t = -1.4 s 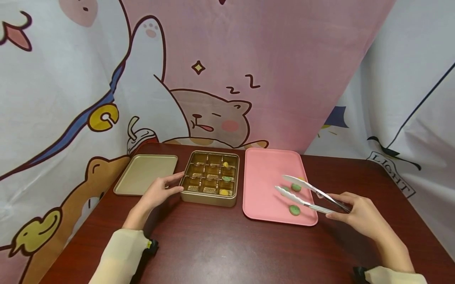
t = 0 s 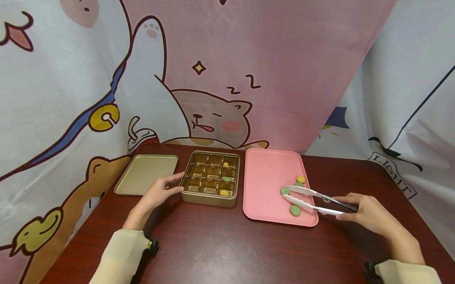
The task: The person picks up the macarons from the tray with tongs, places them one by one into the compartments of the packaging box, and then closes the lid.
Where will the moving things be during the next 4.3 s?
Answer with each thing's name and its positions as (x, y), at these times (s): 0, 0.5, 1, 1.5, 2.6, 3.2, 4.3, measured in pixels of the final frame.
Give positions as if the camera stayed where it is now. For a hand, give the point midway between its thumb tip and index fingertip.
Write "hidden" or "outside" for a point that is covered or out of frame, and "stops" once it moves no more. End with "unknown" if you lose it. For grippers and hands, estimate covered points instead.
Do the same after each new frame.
white-tipped metal tongs: (319, 202) (318, 201) (316, 199) (309, 195) (285, 181) (265, 181) (243, 187)
green macaron: (285, 191) (284, 190) (280, 186) (275, 183) (253, 172) (233, 174) (212, 183)
right hand: (340, 210) (338, 208) (334, 206) (329, 201) (306, 187) (286, 186) (263, 191)

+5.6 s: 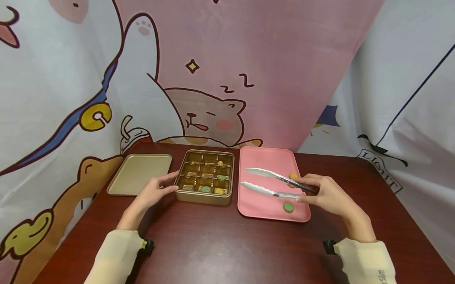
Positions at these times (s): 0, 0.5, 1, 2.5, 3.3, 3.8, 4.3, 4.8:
white-tipped metal tongs: (279, 185) (306, 199) (318, 208) (324, 214) (323, 213) (322, 211) (317, 206) (308, 198)
green macaron: (289, 207) (289, 207) (289, 207) (289, 205) (288, 202) (286, 200) (281, 195) (273, 189)
right hand: (300, 190) (325, 205) (337, 215) (346, 223) (344, 221) (342, 217) (337, 211) (327, 204)

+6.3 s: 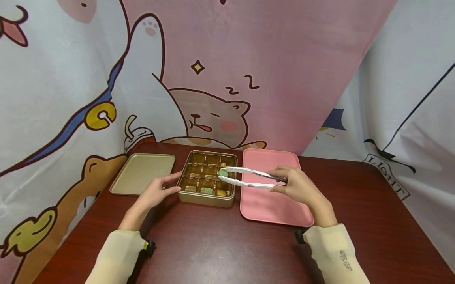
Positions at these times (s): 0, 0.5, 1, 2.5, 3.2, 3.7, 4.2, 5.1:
white-tipped metal tongs: (254, 179) (240, 176) (239, 174) (288, 167) (313, 178) (325, 190) (328, 198) (324, 200)
green macaron: (223, 174) (211, 171) hidden (208, 178) stops
right hand: (273, 183) (257, 180) (257, 178) (306, 176) (332, 188) (345, 201) (348, 209) (345, 210)

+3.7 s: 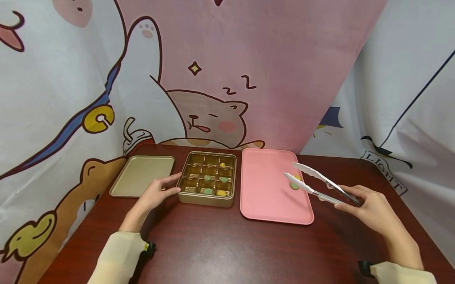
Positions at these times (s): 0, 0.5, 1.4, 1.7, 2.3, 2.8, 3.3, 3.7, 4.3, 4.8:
white-tipped metal tongs: (323, 188) (327, 195) (323, 197) (322, 199) (325, 204) (317, 208) (325, 213) (321, 211) (311, 202) (299, 192)
green macaron: (294, 186) (294, 186) (296, 184) (297, 188) (296, 193) (291, 198) (290, 201) (286, 200) (276, 190) (265, 181)
right hand: (343, 198) (347, 205) (344, 207) (341, 208) (344, 212) (338, 216) (345, 221) (341, 219) (331, 208) (319, 198)

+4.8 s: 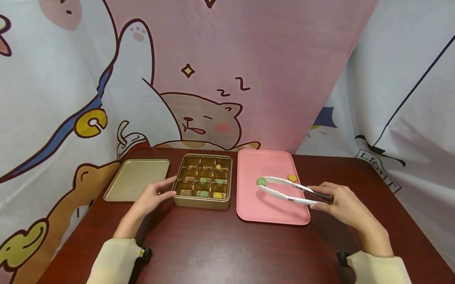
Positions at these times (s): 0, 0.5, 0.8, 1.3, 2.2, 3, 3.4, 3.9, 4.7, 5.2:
white-tipped metal tongs: (294, 192) (285, 184) (277, 179) (258, 174) (232, 169) (244, 165) (268, 165) (301, 173) (312, 190) (309, 194)
green macaron: (261, 182) (253, 174) (245, 169) (228, 165) (207, 161) (207, 167) stops
right hand: (315, 198) (305, 189) (297, 186) (277, 179) (249, 172) (263, 171) (286, 170) (319, 182) (332, 198) (328, 202)

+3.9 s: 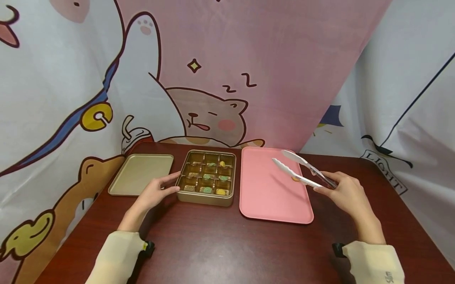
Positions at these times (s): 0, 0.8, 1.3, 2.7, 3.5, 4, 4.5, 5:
white-tipped metal tongs: (306, 172) (316, 189) (313, 193) (317, 195) (308, 190) (300, 184) (288, 177) (273, 176)
yellow macaron: (296, 178) (296, 176) (291, 181) (287, 180) (278, 175) (270, 170) (259, 165) (244, 165)
right hand: (324, 182) (336, 198) (332, 201) (337, 203) (327, 198) (319, 190) (308, 184) (294, 182)

